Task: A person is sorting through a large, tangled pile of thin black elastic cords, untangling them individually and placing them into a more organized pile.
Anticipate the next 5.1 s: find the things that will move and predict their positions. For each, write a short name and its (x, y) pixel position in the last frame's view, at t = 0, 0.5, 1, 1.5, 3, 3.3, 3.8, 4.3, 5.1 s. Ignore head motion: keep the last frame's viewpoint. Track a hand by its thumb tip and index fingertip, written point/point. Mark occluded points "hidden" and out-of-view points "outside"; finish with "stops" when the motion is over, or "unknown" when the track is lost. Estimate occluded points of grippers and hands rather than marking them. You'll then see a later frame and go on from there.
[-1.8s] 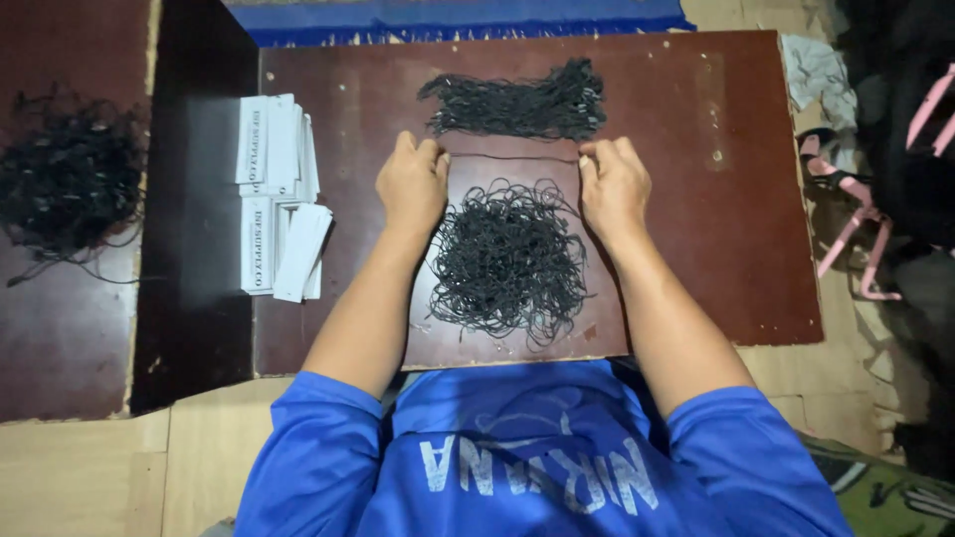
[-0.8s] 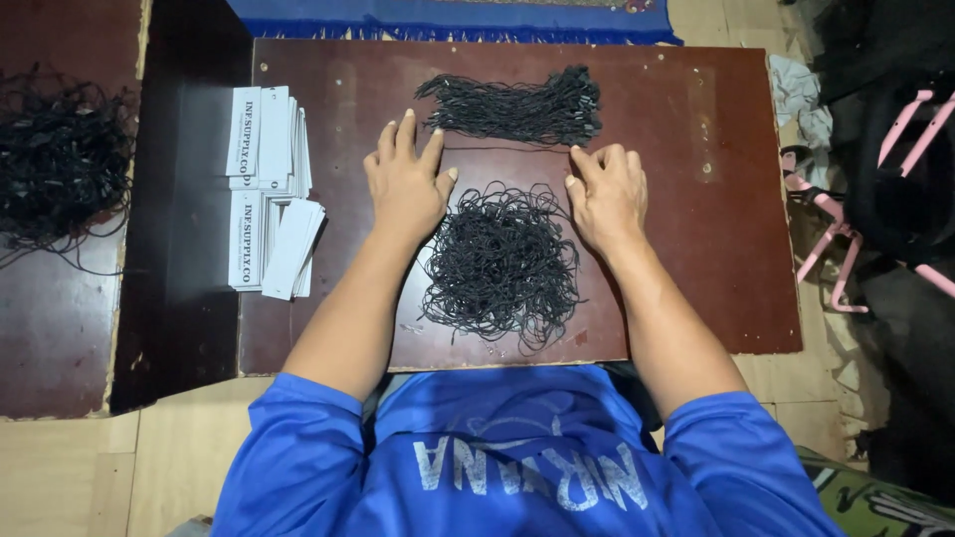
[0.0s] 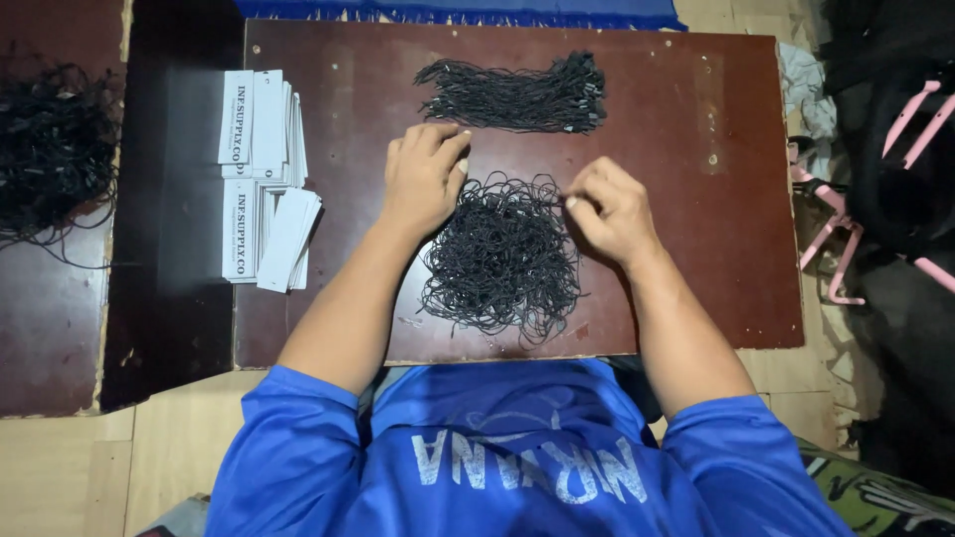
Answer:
thin black elastic cord: hidden (546, 200) (532, 217) (542, 164) (511, 147) (519, 132) hidden hidden hidden
left hand: (465, 163)/(468, 140) (470, 168)/(476, 145) (539, 221)/(545, 177) (482, 171)/(481, 177) (454, 163)/(448, 130) (505, 181)/(494, 151) (485, 165)/(482, 143) (501, 191)/(503, 173) (508, 212)/(508, 186)
right hand: (569, 199)/(566, 196) (565, 198)/(573, 200) (543, 212)/(541, 209) (604, 164)/(606, 159) (572, 171)/(579, 143) (550, 183)/(550, 151) (581, 164)/(579, 148) (542, 205)/(539, 200) (542, 207)/(551, 204)

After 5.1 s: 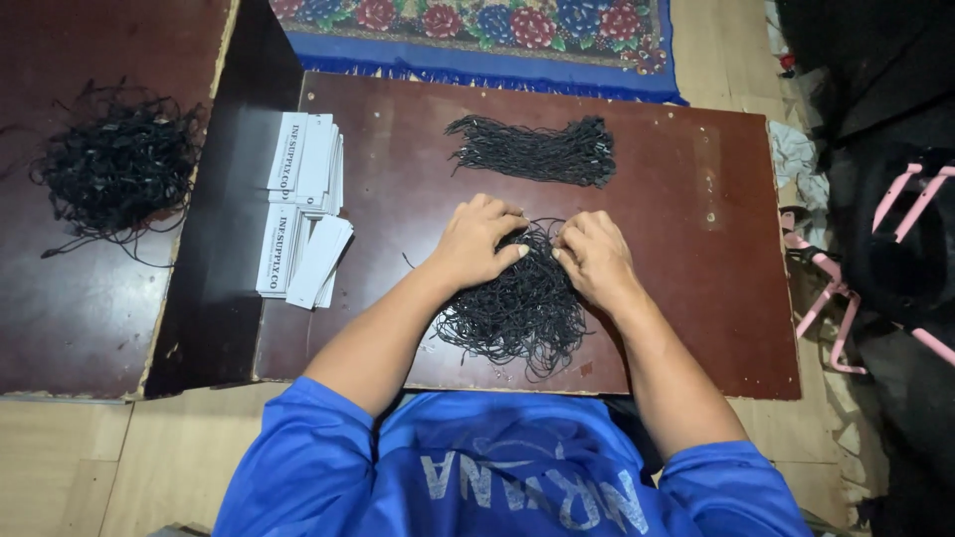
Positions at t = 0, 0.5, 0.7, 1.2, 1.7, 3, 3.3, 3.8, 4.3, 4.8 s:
thin black elastic cord: hidden hidden hidden (550, 246) (549, 251) (562, 220) (540, 193) (533, 202) (530, 201) (529, 189)
left hand: (524, 251)/(525, 228) (524, 249)/(527, 227) (527, 243)/(531, 218) (557, 257)/(567, 228) (554, 264)/(552, 259) (530, 222)/(537, 230) (475, 181)/(479, 183) (470, 194)/(461, 192) (465, 208)/(464, 200) (475, 212)/(460, 178)
right hand: (555, 250)/(564, 247) (559, 247)/(568, 246) (561, 245)/(569, 245) (560, 241)/(563, 238) (557, 247)/(562, 249) (603, 217)/(603, 221) (613, 208)/(616, 211) (600, 212)/(605, 208) (599, 226)/(597, 218) (586, 226)/(597, 206)

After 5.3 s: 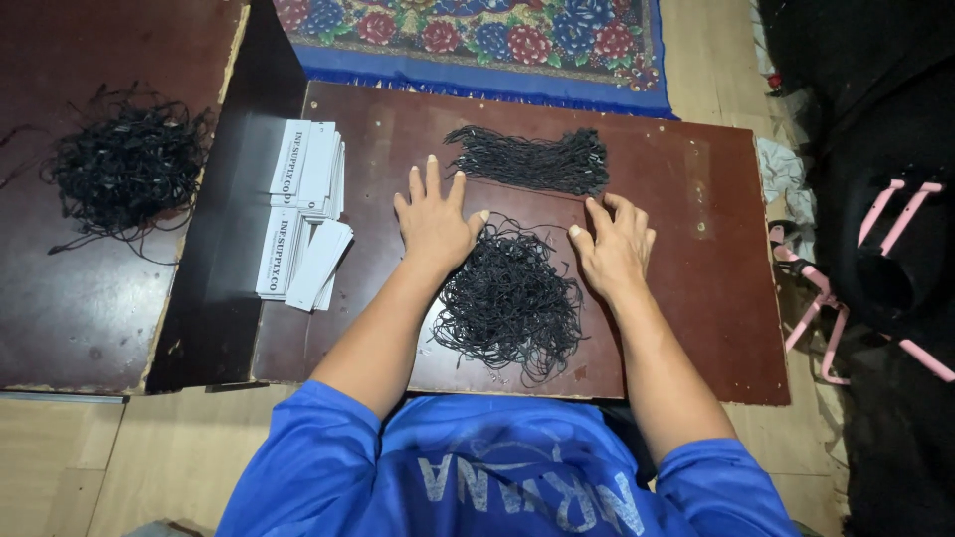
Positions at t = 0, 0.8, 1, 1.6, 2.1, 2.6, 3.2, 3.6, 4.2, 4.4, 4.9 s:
left hand: (485, 215)/(458, 179) (486, 212)/(459, 176) (485, 213)/(459, 173) (501, 227)/(500, 209) (480, 206)/(490, 191) (518, 245)/(512, 239) stops
right hand: (574, 231)/(589, 205) (571, 233)/(588, 202) (571, 233)/(590, 201) (561, 237)/(563, 217) (567, 231)/(567, 210) (545, 252)/(541, 246) (544, 255)/(548, 252) (553, 246)/(552, 246) (552, 249)/(543, 247) (551, 251)/(546, 244) (557, 249)/(555, 237)

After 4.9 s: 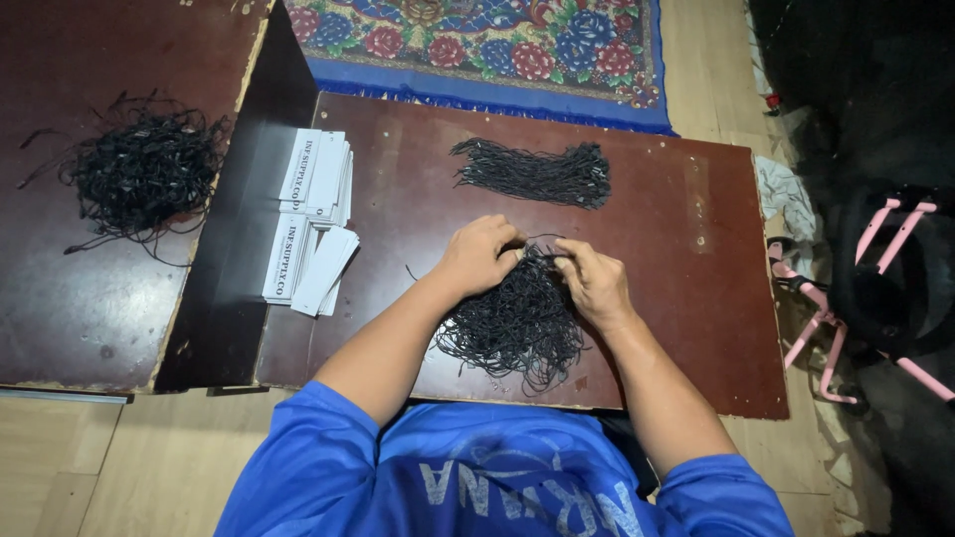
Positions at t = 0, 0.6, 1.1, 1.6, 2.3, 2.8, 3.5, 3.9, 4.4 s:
left hand: (519, 254)/(519, 243) (519, 254)/(519, 242) (517, 253)/(519, 242) (530, 245)/(534, 224) (542, 277)/(539, 272) (541, 270)/(535, 269) (537, 269)/(535, 269) stops
right hand: (561, 259)/(559, 247) (566, 257)/(558, 248) (554, 261)/(552, 260) (555, 265)/(548, 261) (553, 264)/(554, 264) (542, 271)/(543, 253) (551, 265)/(550, 266) stops

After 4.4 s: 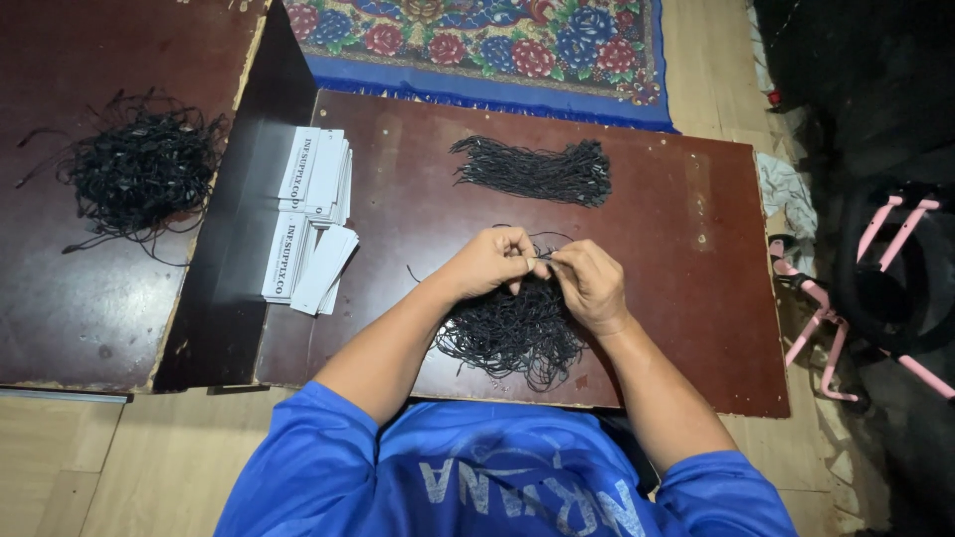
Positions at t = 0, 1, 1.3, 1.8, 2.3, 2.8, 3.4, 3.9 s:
thin black elastic cord: (539, 260) (531, 223) (541, 255) (532, 234) (538, 221) (522, 221) (529, 212) (531, 200)
left hand: (533, 265)/(536, 265) (477, 210)/(478, 208) (544, 268)/(546, 218) (506, 228)/(499, 233) (491, 205)/(489, 208) (452, 199)/(458, 187) (484, 231)/(474, 200) (502, 234)/(502, 201)
right hand: (552, 259)/(553, 259) (594, 232)/(596, 229) (557, 253)/(556, 254) (563, 249)/(566, 248) (592, 233)/(591, 234) (601, 230)/(597, 224) (577, 243)/(585, 222) (565, 249)/(568, 225)

